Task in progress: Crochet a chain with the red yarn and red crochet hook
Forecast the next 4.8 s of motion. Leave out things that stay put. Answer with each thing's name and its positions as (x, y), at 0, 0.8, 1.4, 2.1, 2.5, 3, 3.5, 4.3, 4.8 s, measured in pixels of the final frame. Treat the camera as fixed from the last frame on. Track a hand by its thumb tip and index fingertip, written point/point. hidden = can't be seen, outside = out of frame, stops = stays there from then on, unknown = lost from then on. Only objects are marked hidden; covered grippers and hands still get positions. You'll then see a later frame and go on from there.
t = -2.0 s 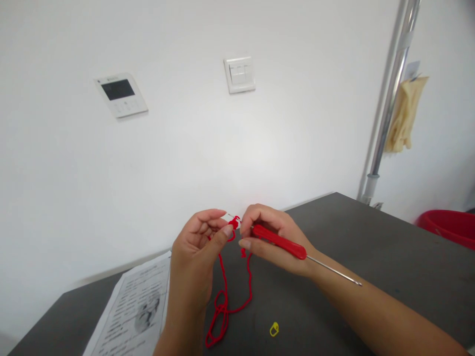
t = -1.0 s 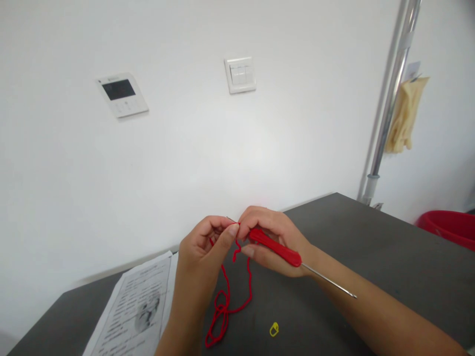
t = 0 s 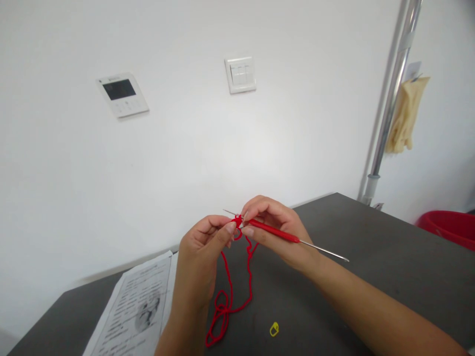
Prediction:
red-handled crochet hook: (275, 231) (279, 219) (272, 222) (274, 222) (277, 253) (275, 255) (271, 258) (271, 256) (273, 248)
red yarn with crocheted piece: (237, 223) (242, 224) (239, 235) (240, 228) (241, 230) (238, 229) stops
left hand: (235, 222)/(234, 226) (226, 219)/(228, 226) (225, 221)/(229, 227) (225, 219)/(226, 220) (219, 224)/(232, 237) (235, 228)/(237, 234) (238, 227)/(235, 230) (235, 226)/(233, 225) (237, 227)/(237, 228)
right hand: (242, 230)/(248, 225) (242, 223)/(252, 220) (239, 238)/(250, 231) (245, 231)/(249, 226) (251, 237)/(249, 243) (248, 240)/(245, 242) (246, 245)/(242, 242) (246, 241)/(237, 237) (247, 236)/(235, 234)

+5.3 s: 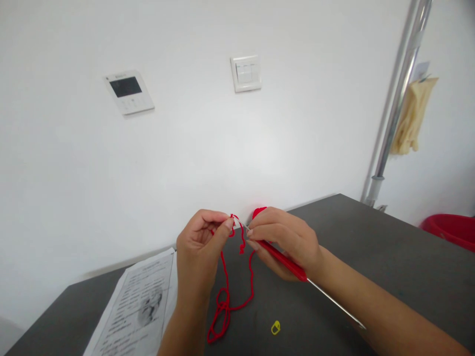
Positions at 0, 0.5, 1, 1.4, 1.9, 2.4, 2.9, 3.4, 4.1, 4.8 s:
red-handled crochet hook: (283, 260) hidden (289, 227) (286, 225) (307, 207) (317, 203) hidden (306, 202) (320, 202) (331, 205)
red yarn with crocheted piece: (233, 222) (233, 222) (241, 224) (244, 224) (248, 225) (261, 229) (266, 237) (261, 227) (261, 228) (264, 231)
left hand: (230, 218)/(227, 219) (233, 217)/(226, 220) (241, 221)/(239, 216) (250, 230)/(244, 221) (253, 230)/(249, 222) (267, 235)/(259, 236) (271, 243)/(259, 242) (270, 232)/(265, 224) (267, 232)/(261, 227) (266, 232)/(266, 230)
right hand: (252, 245)/(244, 244) (261, 222)/(248, 218) (251, 219)/(251, 226) (250, 215)/(253, 224) (274, 191)/(272, 207) (268, 191)/(281, 212) (264, 195)/(276, 212) (262, 193)/(271, 210) (274, 188)/(284, 208) (272, 188)/(281, 211)

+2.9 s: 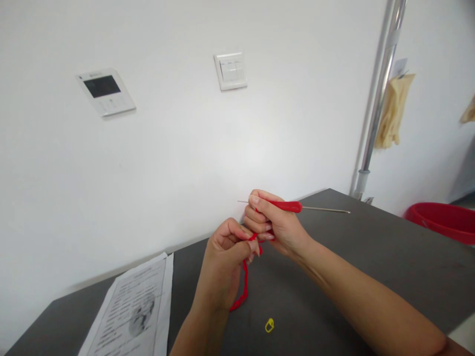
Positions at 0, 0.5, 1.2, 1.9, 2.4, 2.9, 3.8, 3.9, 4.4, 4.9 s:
red-handled crochet hook: hidden hidden (288, 205) (295, 208) (295, 210) hidden hidden hidden (248, 249) (254, 258)
red yarn with crocheted piece: (252, 238) (247, 228) (247, 230) (251, 232) (252, 234) (252, 235) (222, 229) (217, 228) (211, 229) (222, 232)
left hand: (258, 244)/(245, 243) (255, 233)/(251, 225) (254, 233)/(248, 228) (254, 233)/(253, 231) (247, 237)/(254, 240) (253, 237)/(259, 249) (222, 227)/(228, 240) (214, 224)/(220, 235) (211, 221)/(206, 239) (222, 225)/(219, 240)
right hand: (248, 196)/(262, 212) (247, 194)/(258, 210) (257, 188)/(269, 208) (256, 188)/(266, 211) (257, 190)/(265, 214) (253, 188)/(266, 210) (257, 184)/(254, 212) (249, 189)/(250, 215) (235, 239)/(234, 233) (237, 227)/(238, 228)

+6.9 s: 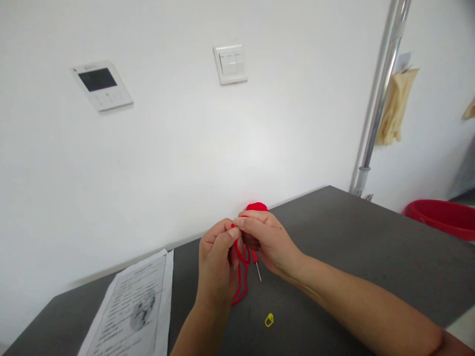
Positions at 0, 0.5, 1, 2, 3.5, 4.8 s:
left hand: (238, 228)/(233, 251) (235, 219)/(229, 243) (231, 225)/(236, 240) (239, 241)/(237, 262) (240, 224)/(238, 240) (237, 230)/(232, 248)
right hand: (232, 220)/(252, 238) (231, 213)/(248, 228) (231, 220)/(244, 235) (236, 234)/(258, 250) (231, 214)/(247, 228) (229, 218)/(250, 235)

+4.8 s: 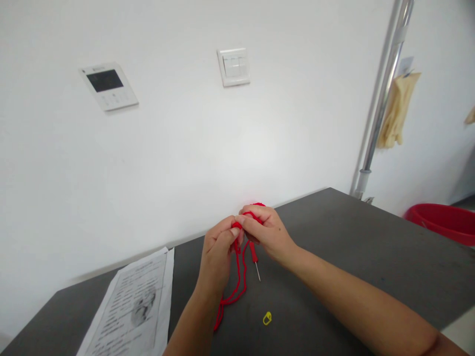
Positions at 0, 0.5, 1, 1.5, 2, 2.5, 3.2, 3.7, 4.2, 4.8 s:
red yarn with crocheted piece: (237, 226) (231, 226) (222, 222) (226, 221) (233, 229) (226, 221) (233, 228) (241, 234) (217, 221) (235, 222)
left hand: (237, 229)/(233, 245) (236, 221)/(236, 245) (227, 214)/(230, 237) (231, 218)/(236, 239) (237, 225)/(229, 250) (230, 217)/(225, 241) (238, 227)/(232, 251) (246, 236)/(235, 261) (216, 210)/(213, 238) (241, 219)/(239, 242)
right hand: (230, 216)/(250, 234) (229, 214)/(250, 233) (283, 198)/(286, 230) (237, 218)/(237, 229) (240, 228)/(261, 238) (236, 217)/(245, 235) (251, 186)/(241, 191) (258, 177)/(246, 180) (238, 224)/(241, 251) (243, 197)/(237, 205)

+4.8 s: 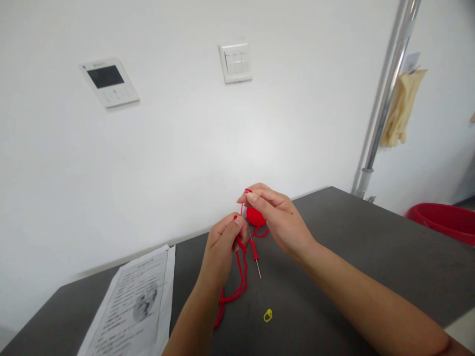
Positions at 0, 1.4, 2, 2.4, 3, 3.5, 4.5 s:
red yarn with crocheted piece: (237, 220) (236, 222) (243, 220) (236, 215) (233, 221) (203, 216) (210, 217)
left hand: (243, 217)/(241, 240) (241, 215)/(236, 239) (252, 229)/(251, 238) (239, 212)/(244, 229) (236, 217)/(232, 242) (208, 214)/(207, 229) (212, 212)/(218, 224)
right hand: (246, 195)/(239, 203) (254, 189)/(271, 210) (261, 186)/(274, 208) (263, 185)/(271, 206) (254, 188)/(271, 210) (240, 205)/(230, 210) (249, 257)/(248, 249)

